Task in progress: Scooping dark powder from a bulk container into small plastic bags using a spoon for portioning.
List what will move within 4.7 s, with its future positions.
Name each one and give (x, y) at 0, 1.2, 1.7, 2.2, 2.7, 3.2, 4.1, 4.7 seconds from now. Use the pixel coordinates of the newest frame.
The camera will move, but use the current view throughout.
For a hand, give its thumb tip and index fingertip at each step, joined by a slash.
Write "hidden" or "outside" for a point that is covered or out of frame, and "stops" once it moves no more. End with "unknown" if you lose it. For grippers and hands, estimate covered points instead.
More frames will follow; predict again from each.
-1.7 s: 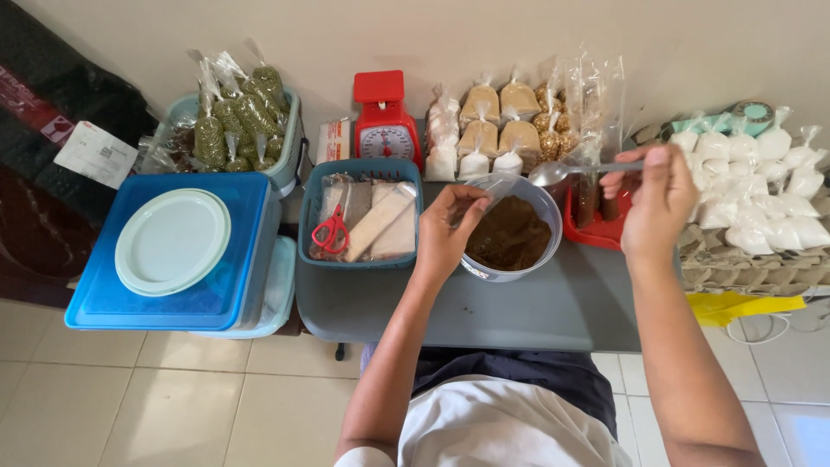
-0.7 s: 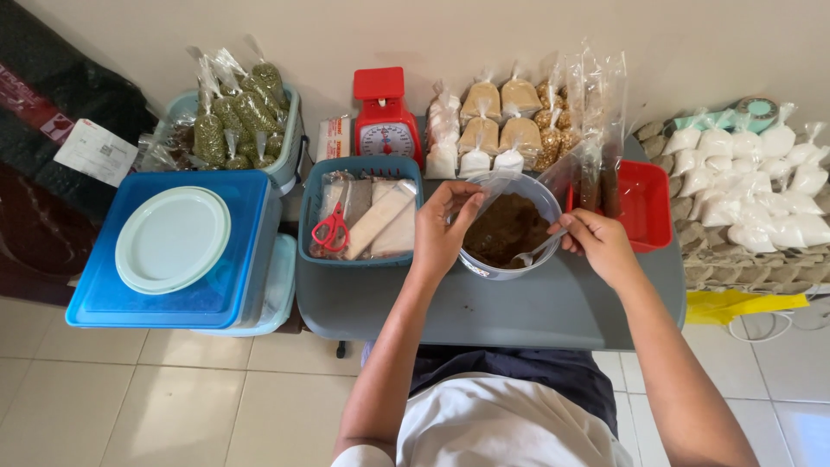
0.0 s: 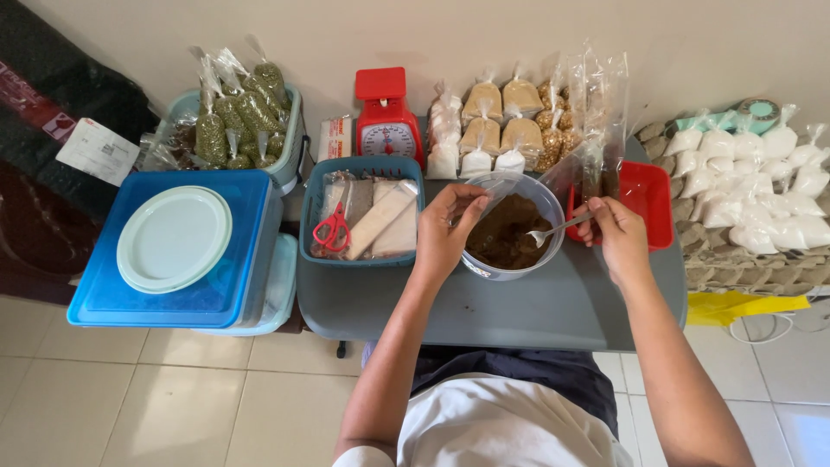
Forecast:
metal spoon: (560, 227) (590, 163) (586, 167) (569, 170) (551, 174) (530, 186) (561, 185) (529, 232)
narrow clear plastic bag of dark powder: (476, 204) (494, 209) (498, 208) (496, 209) (494, 210) (488, 214) (450, 223) (433, 232)
left hand: (482, 200)/(485, 193) (499, 209)/(500, 202) (503, 210)/(504, 202) (507, 209)/(507, 200) (511, 204)/(506, 192) (500, 196)/(497, 184) (440, 189)/(443, 180) (431, 189)/(434, 184)
right hand: (595, 199)/(577, 212) (652, 117)/(627, 141) (639, 120)/(618, 143) (613, 122)/(593, 145) (575, 127)/(561, 154) (534, 162)/(532, 179) (611, 165)/(597, 172) (545, 215)/(542, 214)

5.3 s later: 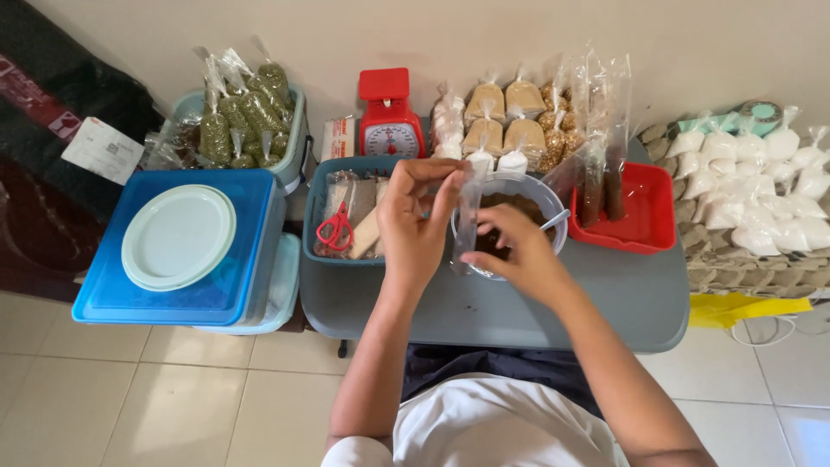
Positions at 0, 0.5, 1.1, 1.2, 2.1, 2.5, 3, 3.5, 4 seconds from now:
metal spoon: (546, 226) (546, 226) (546, 226) (546, 226) (546, 226) (534, 233) (529, 233) (524, 224) (528, 221)
narrow clear plastic bag of dark powder: (466, 223) (502, 173) (503, 179) (502, 182) (435, 237) (469, 222) (483, 227) (474, 226) (469, 226)
left hand: (458, 176)/(451, 174) (477, 268)/(462, 226) (459, 271)/(449, 248) (456, 273)/(441, 237) (439, 209)/(434, 197) (472, 213)/(466, 200) (482, 223)/(482, 216) (471, 221)/(470, 214) (469, 220)/(468, 212)
right hand: (463, 258)/(467, 217) (472, 197)/(457, 202) (484, 189)/(465, 195) (470, 206)/(453, 210) (424, 279)/(430, 246) (549, 215)/(563, 205) (529, 227)/(530, 219) (520, 225)/(522, 213) (557, 206)/(544, 197)

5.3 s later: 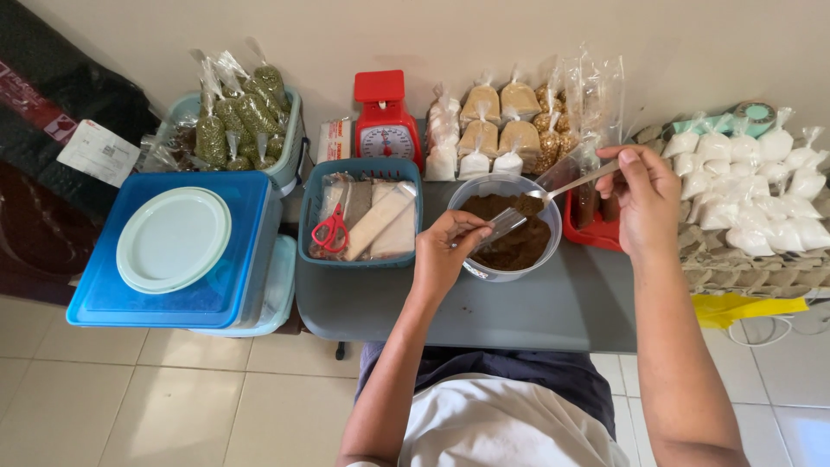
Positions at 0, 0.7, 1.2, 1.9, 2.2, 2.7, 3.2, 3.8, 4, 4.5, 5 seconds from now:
metal spoon: (571, 185) (568, 185) (566, 191) (548, 205) (535, 205) (535, 194) (548, 201) (531, 238) (531, 234) (553, 222) (589, 179)
narrow clear plastic bag of dark powder: (490, 233) (489, 232) (494, 231) (497, 230) (496, 229) (469, 231) (436, 239) (411, 245) (419, 241) (441, 232) (486, 224)
left hand: (484, 233)/(483, 224) (483, 232)/(482, 223) (495, 227)/(490, 217) (504, 225)/(503, 211) (500, 222)/(500, 206) (475, 215)/(476, 201) (438, 206)/(440, 197) (409, 206)/(411, 199) (420, 204)/(420, 197) (441, 212)/(441, 202) (488, 216)/(490, 203)
right hand: (623, 153)/(605, 155) (620, 153)/(604, 156) (618, 156)/(596, 155) (591, 173)/(569, 170) (560, 183)/(541, 187) (588, 196)/(558, 188) (590, 182)/(572, 183) (537, 223)/(531, 228) (557, 209)/(546, 214) (597, 196)/(577, 202) (663, 146)/(645, 159)

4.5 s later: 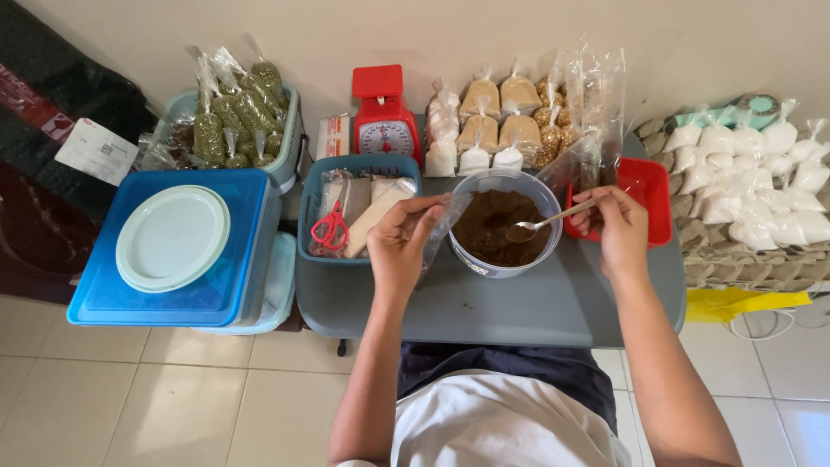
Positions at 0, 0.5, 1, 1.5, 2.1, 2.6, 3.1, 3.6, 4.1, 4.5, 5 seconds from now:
metal spoon: (554, 218) (592, 174) (581, 177) (582, 179) (573, 185) (573, 187) (529, 227) (509, 229) stops
narrow clear plastic bag of dark powder: (441, 230) (487, 221) (490, 223) (495, 229) (494, 239) (483, 244) (443, 241) (484, 217) (486, 224) (490, 230) (486, 235)
left hand: (441, 209)/(441, 199) (488, 213)/(490, 200) (495, 216)/(489, 210) (504, 221)/(508, 210) (509, 225)/(511, 218) (500, 220)/(499, 211) (449, 227)/(441, 198) (483, 224)/(477, 183) (488, 225)/(486, 209) (488, 231)/(470, 225) (489, 238)/(480, 224)
right hand: (599, 192)/(578, 197) (665, 140)/(647, 153) (638, 143)/(618, 156) (640, 144)/(614, 156) (622, 146)/(602, 158) (617, 152)/(594, 161) (549, 206)/(547, 201) (494, 211)/(499, 192) (517, 195)/(516, 192) (503, 214)/(511, 193) (550, 193)/(557, 176)

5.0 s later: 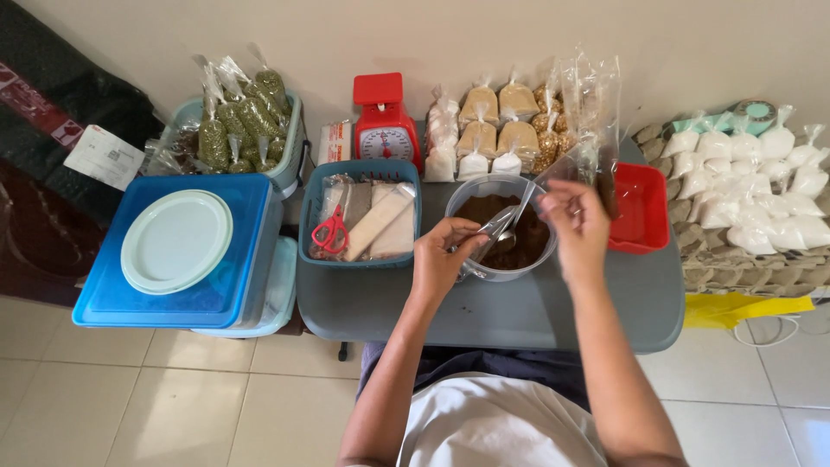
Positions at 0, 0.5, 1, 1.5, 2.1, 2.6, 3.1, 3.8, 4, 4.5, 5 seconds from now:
metal spoon: (517, 215) (519, 213) (530, 212) (527, 211) (556, 197) (564, 178) (560, 172) (553, 175) (554, 175) (549, 182) (541, 189)
left hand: (488, 242)/(479, 228) (486, 242)/(468, 240) (485, 243)/(468, 242) (485, 241)/(469, 241) (486, 242)/(471, 240) (483, 239)/(483, 234) (493, 237)/(490, 226) (497, 240)/(490, 231) (498, 241)/(491, 232) (495, 240)/(490, 230) (499, 233)/(493, 222)
right hand: (548, 198)/(555, 181) (527, 192)/(533, 181) (547, 188)/(546, 186) (539, 189)/(539, 185) (600, 168)/(585, 170) (618, 141)/(594, 146) (614, 136)/(589, 146) (605, 135)/(579, 147) (606, 133)/(581, 145) (599, 139)/(576, 151) (582, 149)/(558, 160)

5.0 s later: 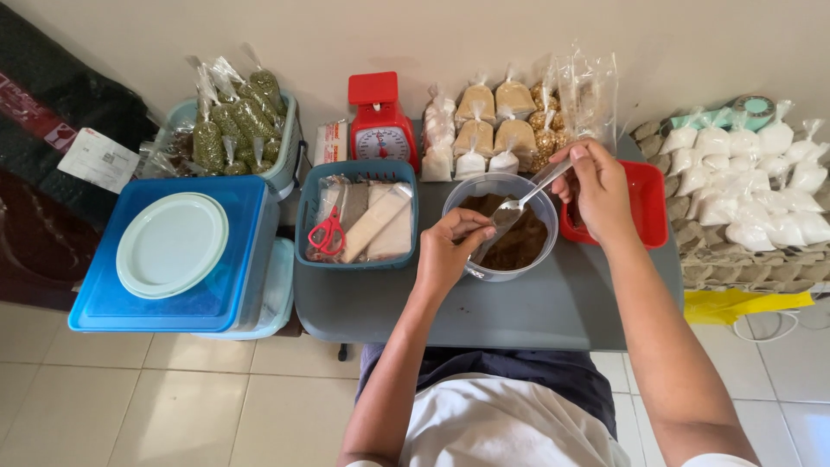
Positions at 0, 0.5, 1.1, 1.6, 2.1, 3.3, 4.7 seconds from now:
metal spoon: (536, 189) (519, 193) (549, 170) (529, 225) (521, 229) stops
narrow clear plastic bag of dark powder: (489, 236) (484, 233) (466, 229) (435, 238) (441, 233) (519, 223) (631, 170)
left hand: (495, 232)/(490, 221) (488, 216)/(485, 198) (474, 210)/(475, 200) (435, 210)/(435, 203) (442, 214)/(436, 208) (487, 314)/(484, 267) (436, 292)/(436, 282)
right hand: (578, 147)/(554, 159) (548, 164)/(531, 174) (621, 146)/(584, 150) (544, 203)/(541, 199) (504, 216)/(513, 192) (548, 184)/(536, 182) (650, 146)/(635, 151)

